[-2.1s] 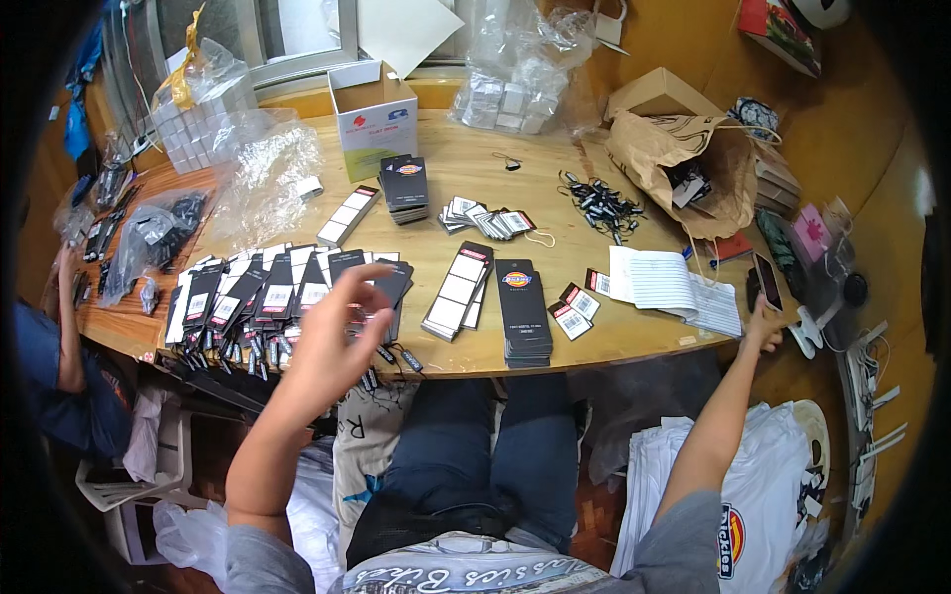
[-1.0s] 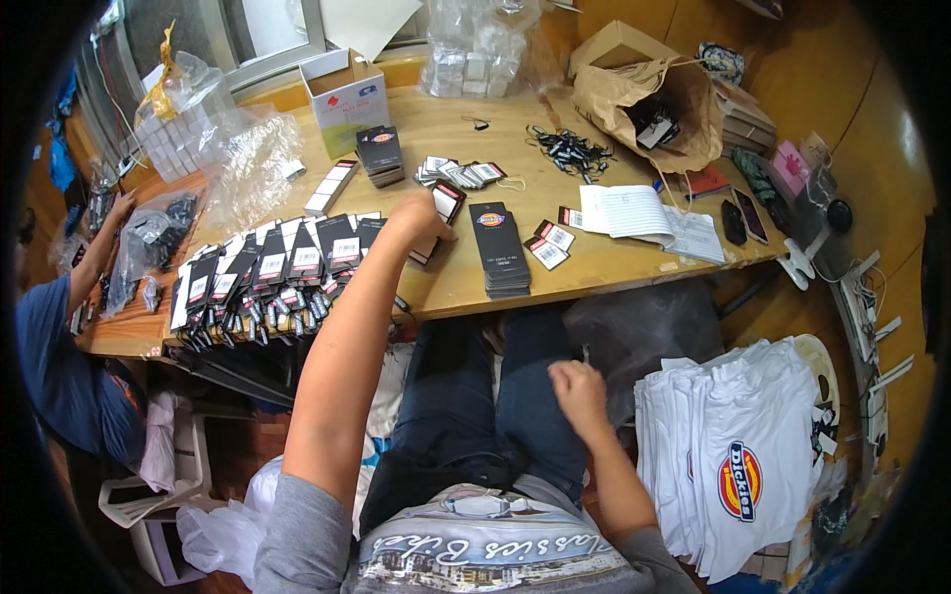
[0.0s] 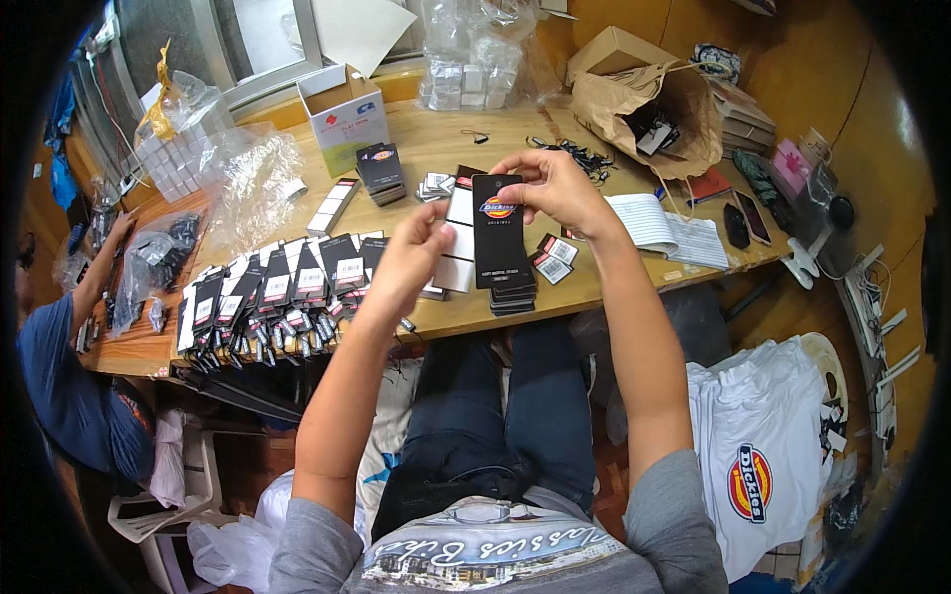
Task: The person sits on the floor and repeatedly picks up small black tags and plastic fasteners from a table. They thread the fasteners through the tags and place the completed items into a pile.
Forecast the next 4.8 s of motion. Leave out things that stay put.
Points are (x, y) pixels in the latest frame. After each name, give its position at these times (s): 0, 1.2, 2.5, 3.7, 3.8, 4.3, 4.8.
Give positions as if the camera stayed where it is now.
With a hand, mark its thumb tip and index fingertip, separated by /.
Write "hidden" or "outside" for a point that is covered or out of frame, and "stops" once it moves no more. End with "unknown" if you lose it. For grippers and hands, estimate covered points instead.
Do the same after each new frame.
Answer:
long white-panel tag: (456, 245) (469, 359) (456, 392) (471, 403) (484, 415) (487, 447) (465, 434)
black Dickies tag: (499, 230) (501, 353) (488, 396) (501, 412) (512, 426) (515, 462) (493, 423)
small barcode tag: (550, 267) (498, 331) (482, 375) (486, 384) (498, 394) (522, 437) (490, 398)
black string fastener: hidden hidden (586, 133) (592, 207) (555, 302) (568, 374) (557, 392)
left hand: (453, 226)/(460, 214) (486, 331)/(477, 307) (472, 373)/(471, 351) (482, 384)/(485, 350) (495, 392)/(501, 358) (517, 432)/(527, 418) (483, 395)/(486, 371)
right hand: (500, 200)/(496, 178) (544, 202)/(543, 196) (588, 123)/(584, 109) (594, 214)/(584, 180) (556, 318)/(545, 290) (589, 360)/(586, 345) (566, 378)/(566, 370)

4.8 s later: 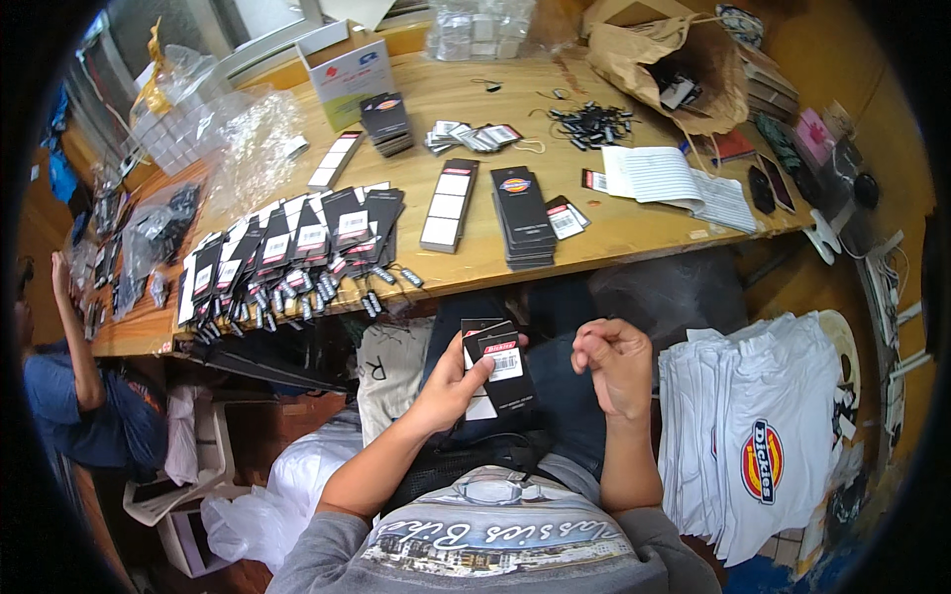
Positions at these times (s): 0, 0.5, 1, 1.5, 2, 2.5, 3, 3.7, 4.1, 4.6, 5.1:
long white-panel tag: (477, 401) (450, 337) (426, 328) (451, 358) (461, 366) (472, 374) (460, 357) (494, 405) (457, 357) (495, 370) (497, 385)
black Dickies tag: (507, 389) (482, 383) (454, 357) (460, 364) (467, 369) (477, 373) (494, 359) (526, 358) (490, 387) (507, 374) (503, 381)
small barcode tag: (504, 361) (496, 358) (489, 353) (495, 359) (499, 359) (498, 366) (518, 365) (536, 364) (510, 373) stops
black string fastener: (576, 356) (555, 357) (534, 357) (513, 356) (510, 359) (511, 359) (529, 361) hidden hidden hidden hidden
left hand: (496, 359)/(499, 332) (485, 358)/(469, 325) (475, 354)/(451, 329) (480, 369)/(478, 353) (483, 371)/(486, 355) (487, 379)/(495, 360) (483, 372)/(487, 351) (480, 396)/(502, 365) (466, 366)/(483, 354) (477, 380)/(494, 357) (477, 393)/(500, 373)
right hand: (587, 341)/(587, 333) (514, 587)/(548, 583) (502, 471)/(498, 462) (510, 364)/(514, 362) (510, 365)/(514, 364) (510, 362)/(515, 360) (526, 363)/(538, 357) (518, 371)/(529, 366) (507, 379)/(520, 373) stops

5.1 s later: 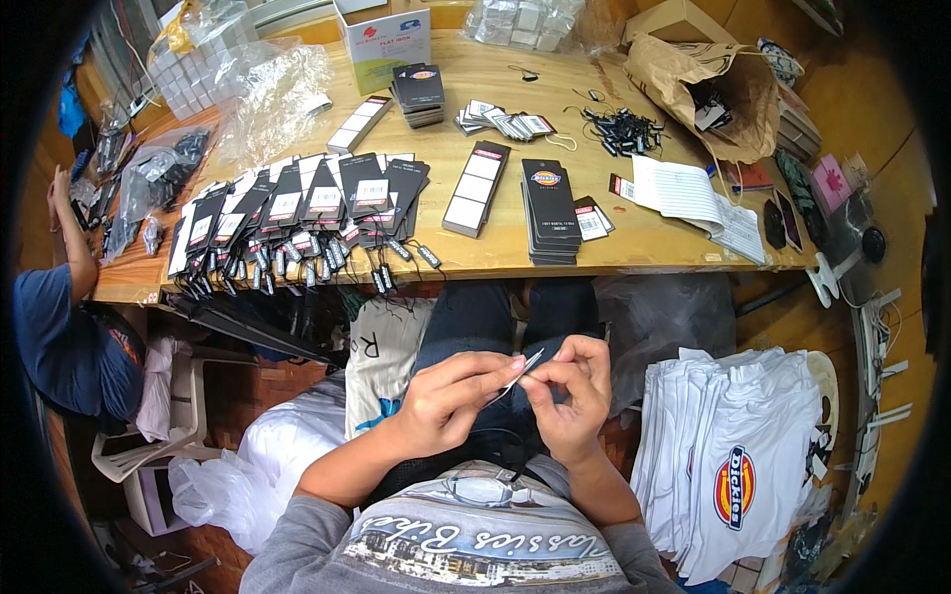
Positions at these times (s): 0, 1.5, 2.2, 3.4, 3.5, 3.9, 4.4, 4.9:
long white-panel tag: (508, 380) (495, 406) (484, 419) (506, 387) (483, 403) (376, 468) hidden hidden
black Dickies tag: (516, 377) (506, 399) (494, 419) (510, 388) (486, 413) (406, 486) (256, 155) hidden
small barcode tag: (526, 368) hidden hidden hidden hidden hidden (259, 169) hidden
black string fastener: hidden (523, 380) (534, 378) (514, 369) (526, 379) (493, 396) (279, 226) hidden
left hand: (486, 386)/(515, 368) (439, 334)/(450, 329) (510, 384)/(505, 358) (501, 411)/(507, 360) (492, 419)/(511, 389) (429, 425)/(435, 419) (251, 198)/(249, 185) (387, 191)/(390, 156)
right hand: (520, 380)/(534, 374) (534, 389)/(535, 378) (549, 378)/(550, 358) (520, 386)/(526, 363) (538, 373)/(545, 357) (506, 388)/(510, 377) (355, 340)/(342, 327) (561, 211)/(553, 151)

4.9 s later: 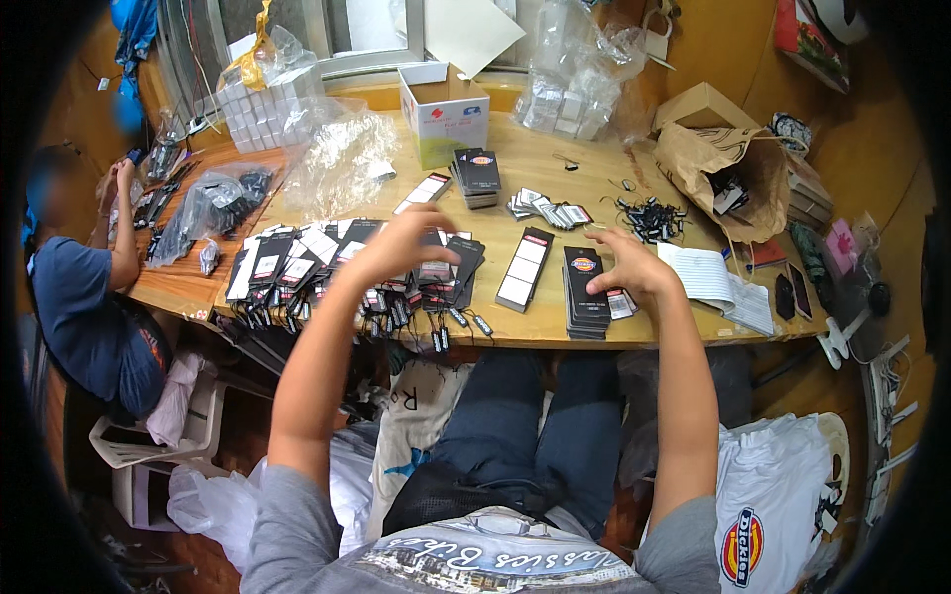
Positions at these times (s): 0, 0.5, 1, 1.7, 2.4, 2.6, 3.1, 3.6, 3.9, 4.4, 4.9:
long white-panel tag: (525, 267) (521, 264) (579, 240) (569, 338) (548, 350) (529, 353) (542, 357) (557, 332) (619, 325) (557, 428) (550, 425)
black Dickies tag: (585, 287) (580, 275) (587, 290) (574, 389) (557, 407) (540, 409) (549, 414) (562, 394) (612, 397) (534, 468) (525, 463)
small barcode tag: (618, 304) (618, 304) (618, 304) (615, 295) (560, 383) (544, 390) (552, 394) (565, 364) (624, 366) (552, 453) (543, 450)
black string fastener: hidden hidden hidden hidden hidden (620, 219) (655, 179) (675, 171) (616, 301) (639, 419) (644, 422)
left hand: (445, 265)/(449, 234) (521, 261)/(530, 211) (569, 263)/(562, 249) (555, 358)/(554, 347) (546, 369)/(536, 358) (531, 378)/(524, 362) (539, 380)/(539, 366) (550, 350)/(555, 335) (607, 347)/(610, 339) (546, 442)/(549, 436) (537, 437)/(539, 434)
right hand: (590, 292)/(585, 238) (583, 277)/(581, 229) (597, 260)/(596, 239) (620, 298)/(626, 280) (632, 236)/(632, 234) (621, 228)/(622, 229) (656, 153)/(652, 158) (687, 141)/(684, 140) (648, 266)/(651, 252) (737, 385)/(736, 369) (769, 412)/(775, 393)

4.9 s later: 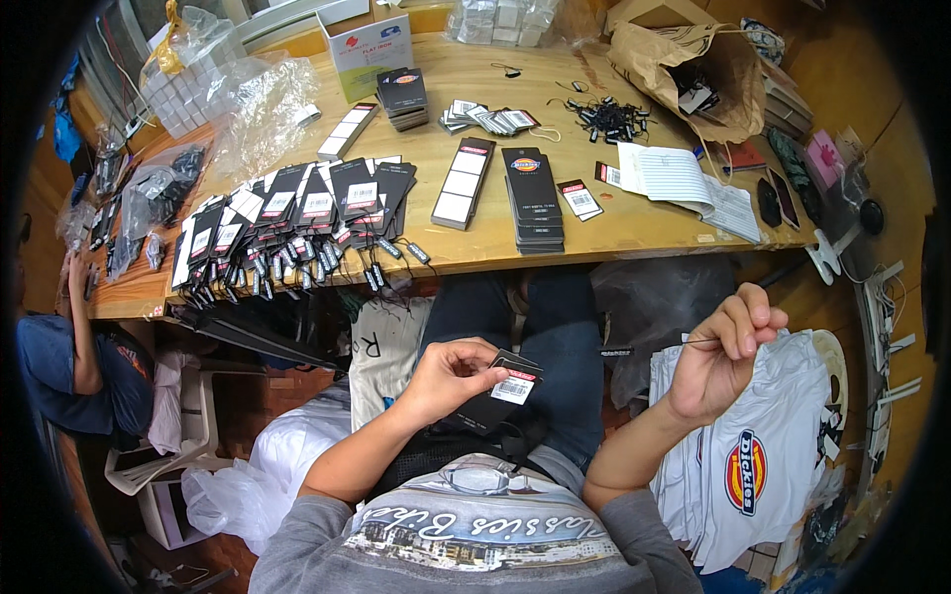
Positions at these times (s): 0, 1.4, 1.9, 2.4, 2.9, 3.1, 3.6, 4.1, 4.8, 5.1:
long white-panel tag: (513, 359) (481, 341) (439, 326) (480, 330) (443, 338) (447, 343) (508, 338) (512, 349) (479, 359) (492, 349)
black Dickies tag: (489, 407) (488, 338) (490, 354) (489, 328) (502, 355) (503, 366) (509, 353) (515, 355) (492, 384) (505, 350)
small barcode tag: (513, 386) (519, 323) (524, 330) (525, 337) (530, 329) (532, 336) (524, 342) (525, 344) (512, 349) (517, 337)
black string fastener: (618, 352) (529, 331) (528, 333) (542, 335) hidden hidden hidden hidden (513, 349) (526, 342)
left hand: (502, 373)/(505, 369) (501, 338)/(500, 319) (501, 355)/(518, 338) (480, 350)/(500, 315) (485, 357)/(502, 329) (486, 364)/(507, 335) (485, 348)/(487, 333) (489, 363)/(497, 354) (465, 324)/(465, 325) (415, 299)/(421, 298)
right hand: (772, 340)/(779, 318) (529, 335)/(539, 332) (526, 340)/(537, 338) (540, 337)/(553, 333) (527, 344)/(542, 340) (529, 342)/(542, 339) (512, 355)/(528, 348) (517, 355)/(532, 349) (516, 360)/(523, 346) (547, 359)/(540, 338)

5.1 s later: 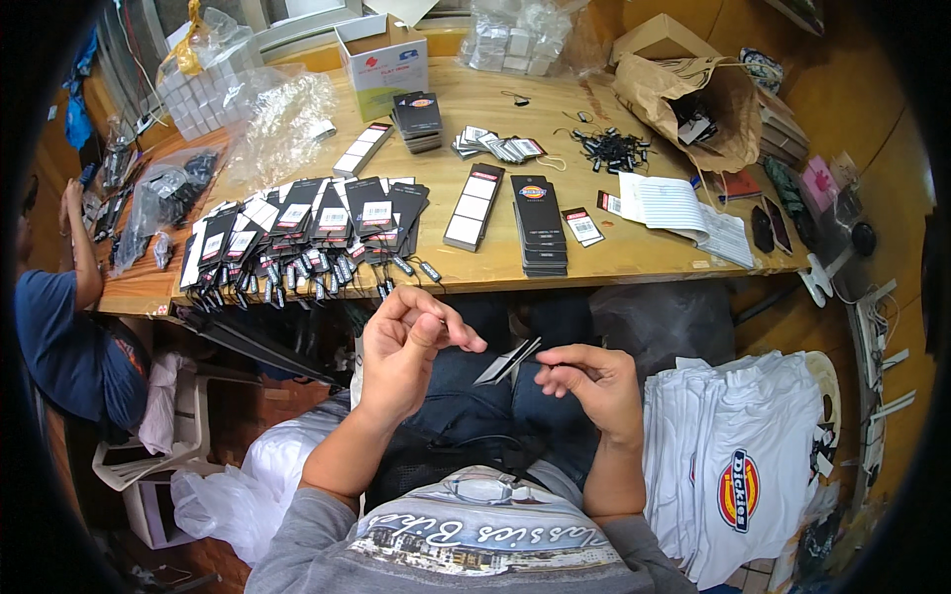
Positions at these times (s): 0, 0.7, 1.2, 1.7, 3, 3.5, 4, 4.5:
long white-panel tag: (501, 364) (491, 419) (492, 412) (482, 406) hidden hidden hidden hidden
black Dickies tag: (513, 365) (505, 421) (511, 412) hidden hidden hidden hidden hidden
small barcode tag: (525, 353) (519, 389) (520, 391) hidden hidden hidden hidden hidden
black string fastener: (532, 358) (532, 360) (534, 359) (530, 378) hidden hidden hidden hidden
black Dickies tag: (539, 217) (539, 217) (539, 217) (539, 217) (539, 217) (539, 217) (541, 183) (560, 189)
left hand: (432, 314)/(436, 314) (516, 363)/(524, 327) (519, 364)/(520, 321) (526, 397)/(531, 312) (330, 225)/(349, 201) (468, 228)/(489, 165) (474, 209)/(478, 148) (475, 178)/(466, 147)
right hand: (550, 375)/(544, 355) (548, 355)/(541, 344) (548, 352)/(541, 343) (541, 365)/(533, 359) (488, 280)/(480, 255) (550, 226)/(532, 169) (546, 169)/(546, 141) (565, 161)/(558, 138)

